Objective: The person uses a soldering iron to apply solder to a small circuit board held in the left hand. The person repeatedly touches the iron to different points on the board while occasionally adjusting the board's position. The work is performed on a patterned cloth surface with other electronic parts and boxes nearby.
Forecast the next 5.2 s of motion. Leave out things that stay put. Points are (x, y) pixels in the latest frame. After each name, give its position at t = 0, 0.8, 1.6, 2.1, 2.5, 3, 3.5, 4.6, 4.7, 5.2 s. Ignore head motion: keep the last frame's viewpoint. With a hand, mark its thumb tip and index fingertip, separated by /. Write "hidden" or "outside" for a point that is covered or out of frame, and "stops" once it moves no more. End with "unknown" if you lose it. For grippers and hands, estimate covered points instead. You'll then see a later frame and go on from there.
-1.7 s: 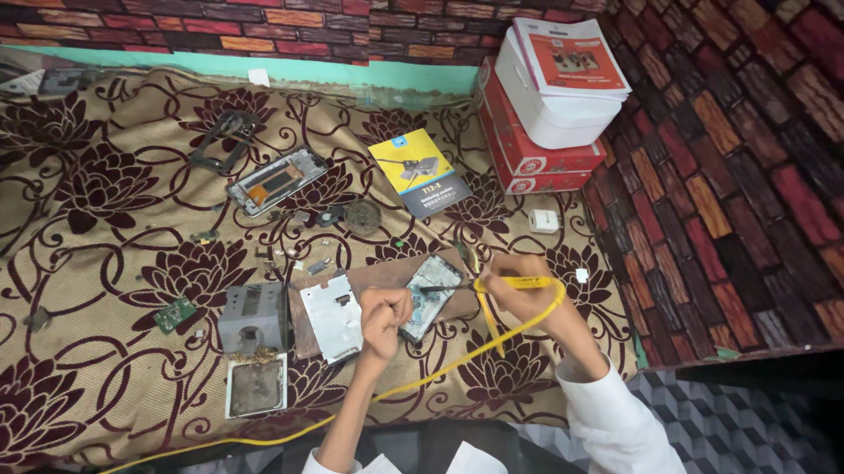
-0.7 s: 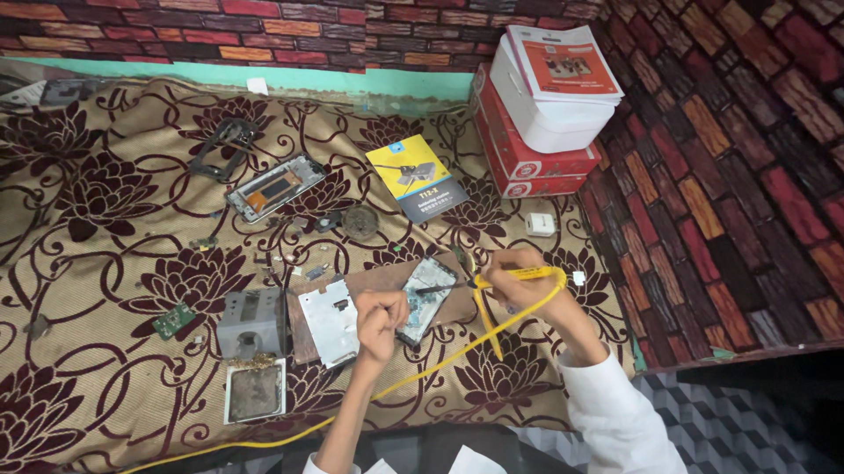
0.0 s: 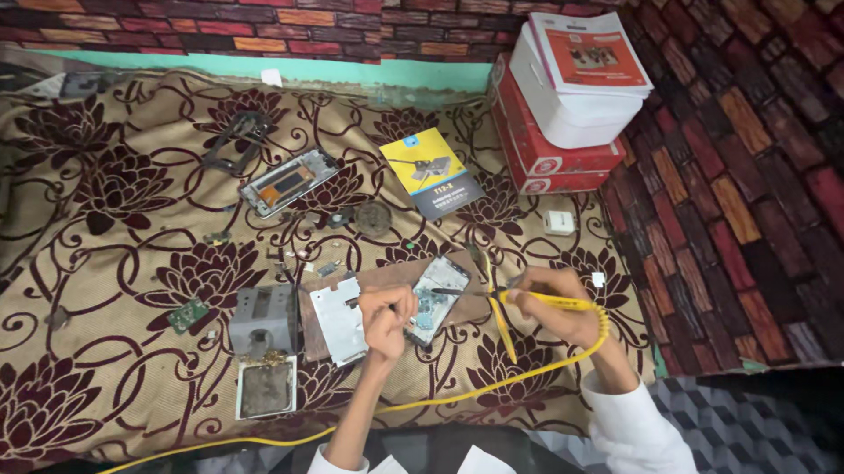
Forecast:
yellow soldering iron: (527, 299) (509, 303) (500, 318) (502, 327) (496, 318) (502, 314) (508, 308) (512, 305) (507, 310) (510, 323)
left hand: (397, 318)/(393, 321) (406, 308)/(401, 313) (402, 293)/(398, 306) (404, 316)/(397, 322) (399, 305)/(395, 319) (407, 301)/(403, 314) stops
right hand: (514, 298)/(528, 307) (493, 300)/(504, 309) (484, 314)/(494, 323) (486, 322)/(496, 329) (482, 314)/(493, 319) (486, 314)/(494, 304) (492, 303)/(505, 310) (497, 302)/(506, 313) (492, 313)/(502, 318) (496, 312)/(502, 329)

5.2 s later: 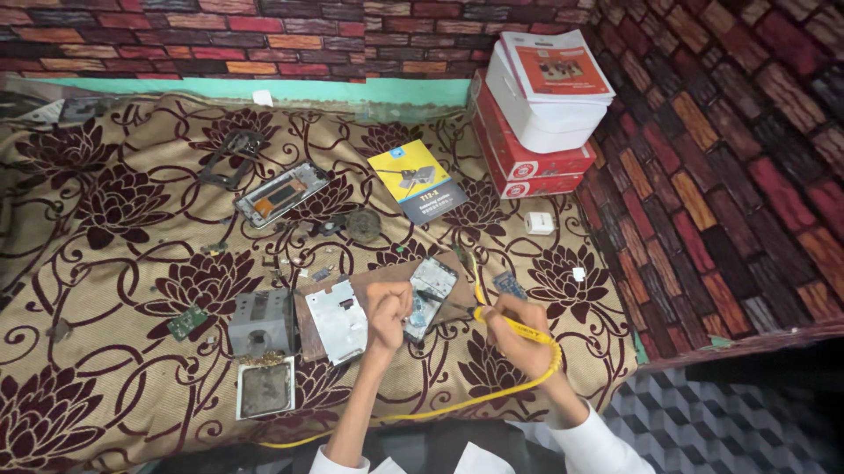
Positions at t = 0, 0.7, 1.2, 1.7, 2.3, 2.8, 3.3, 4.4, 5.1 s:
yellow soldering iron: (500, 321) (481, 350) (492, 351) (489, 348) (473, 345) (512, 348) (492, 352) (482, 305) (500, 298)
right hand: (485, 312)/(492, 328) (470, 342)/(472, 344) (488, 346)/(487, 351) (482, 340)/(487, 354) (464, 339)/(468, 338) (502, 343)/(504, 342) (484, 344)/(485, 351) (463, 302)/(478, 296) (483, 295)/(492, 300)

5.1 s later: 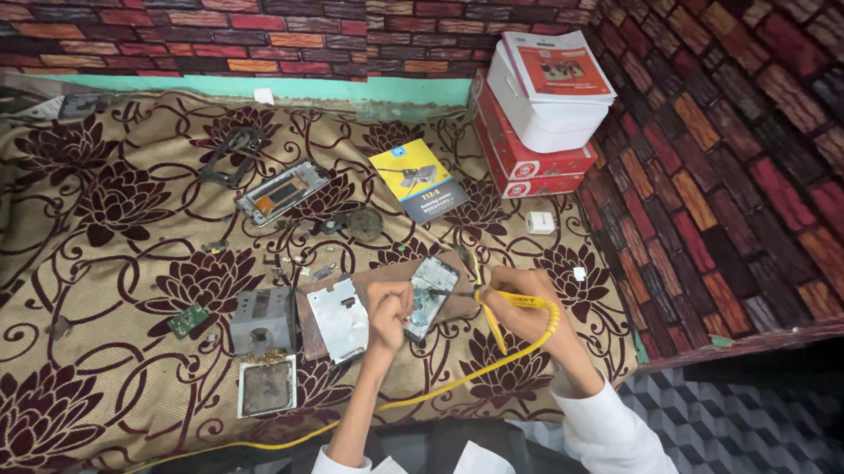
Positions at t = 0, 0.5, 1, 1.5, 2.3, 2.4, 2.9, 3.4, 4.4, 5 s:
yellow soldering iron: (501, 298) (494, 297) (476, 288) (522, 313) (485, 337) (483, 338) (481, 335) (481, 338) (478, 337) (494, 314)
left hand: (398, 302)/(395, 316) (400, 303)/(395, 316) (397, 305)/(393, 317) (397, 302)/(393, 317) (382, 309)/(377, 318) (380, 309)/(377, 317) (379, 305)/(373, 313) (380, 305)/(375, 314) (387, 304)/(382, 315) (393, 304)/(389, 315)
right hand: (484, 294)/(493, 299) (477, 297)/(486, 298) (460, 292)/(466, 275) (508, 310)/(519, 316) (472, 341)/(477, 329) (470, 342)/(474, 333) (470, 330)/(476, 337) (467, 338)/(473, 340) (466, 332)/(471, 337) (481, 305)/(494, 321)

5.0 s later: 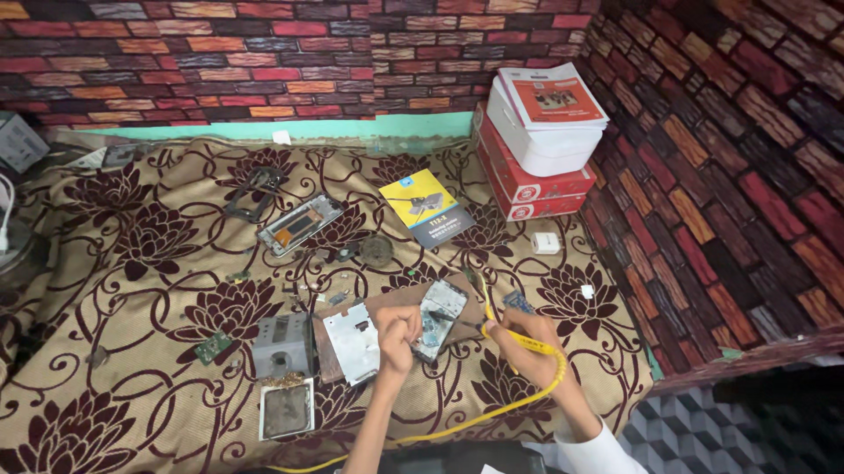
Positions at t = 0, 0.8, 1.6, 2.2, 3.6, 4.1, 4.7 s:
yellow soldering iron: (506, 334) (508, 335) (534, 364) (520, 361) (494, 391) (492, 391) (508, 382)
phone body with exposed circuit board: (438, 319) (446, 318) (457, 316) stops
left hand: (406, 327)/(403, 339) (418, 333)/(416, 343) (416, 325)/(415, 331) (422, 324)/(420, 330) (443, 304)/(438, 319) stops
right hand: (492, 326)/(506, 342) (496, 328)/(507, 339) (521, 358)/(531, 366) (506, 351)/(523, 368) (482, 389)/(494, 392) (480, 390)/(493, 393) (497, 374)/(504, 381)

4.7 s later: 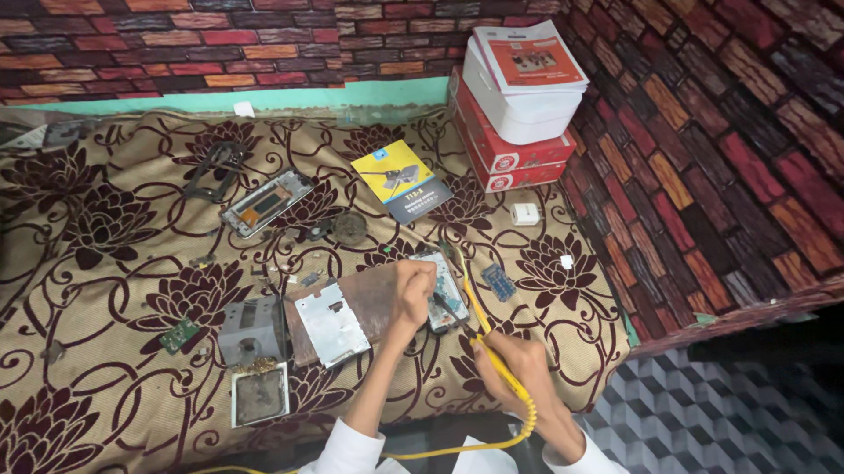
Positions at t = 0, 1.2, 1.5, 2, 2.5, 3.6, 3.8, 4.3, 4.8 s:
yellow soldering iron: (489, 354) (496, 328) (535, 327) (515, 339) (509, 348) (479, 382) (475, 373) (478, 371) (481, 376)
right hand: (479, 347)/(485, 354) (484, 320)/(491, 330) (522, 314)/(524, 328) (507, 333)/(511, 347) (499, 338)/(500, 349) (472, 378)/(474, 371) (468, 376)/(470, 363) (469, 369)/(476, 367) (472, 372)/(476, 369)

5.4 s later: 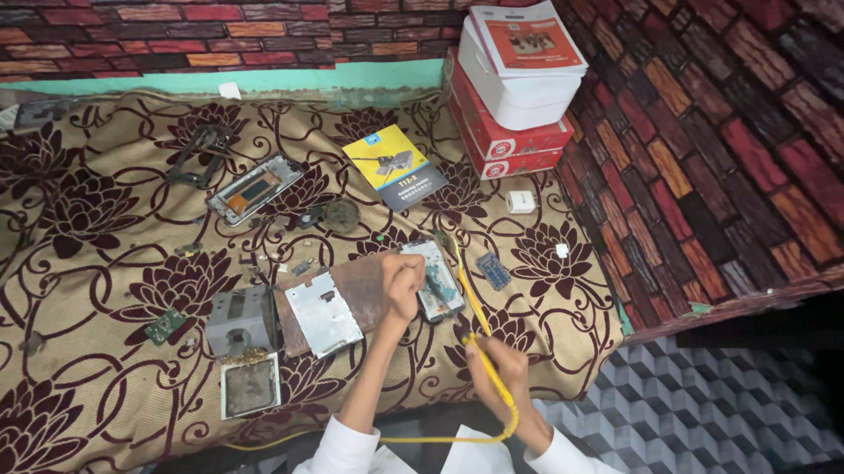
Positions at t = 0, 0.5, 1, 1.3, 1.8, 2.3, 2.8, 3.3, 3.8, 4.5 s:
yellow soldering iron: (480, 355) (481, 371) (477, 367) (474, 364) (473, 361) (471, 362) (474, 369) (476, 371) (471, 374) (462, 362)
right hand: (471, 349)/(472, 345) (470, 364)/(474, 362) (465, 361)/(469, 358) (460, 356)/(465, 355) (460, 355)/(466, 350) (456, 352)/(461, 347) (467, 361)/(471, 351) (464, 363)/(472, 352) (464, 369)/(466, 358) (453, 360)/(457, 339)

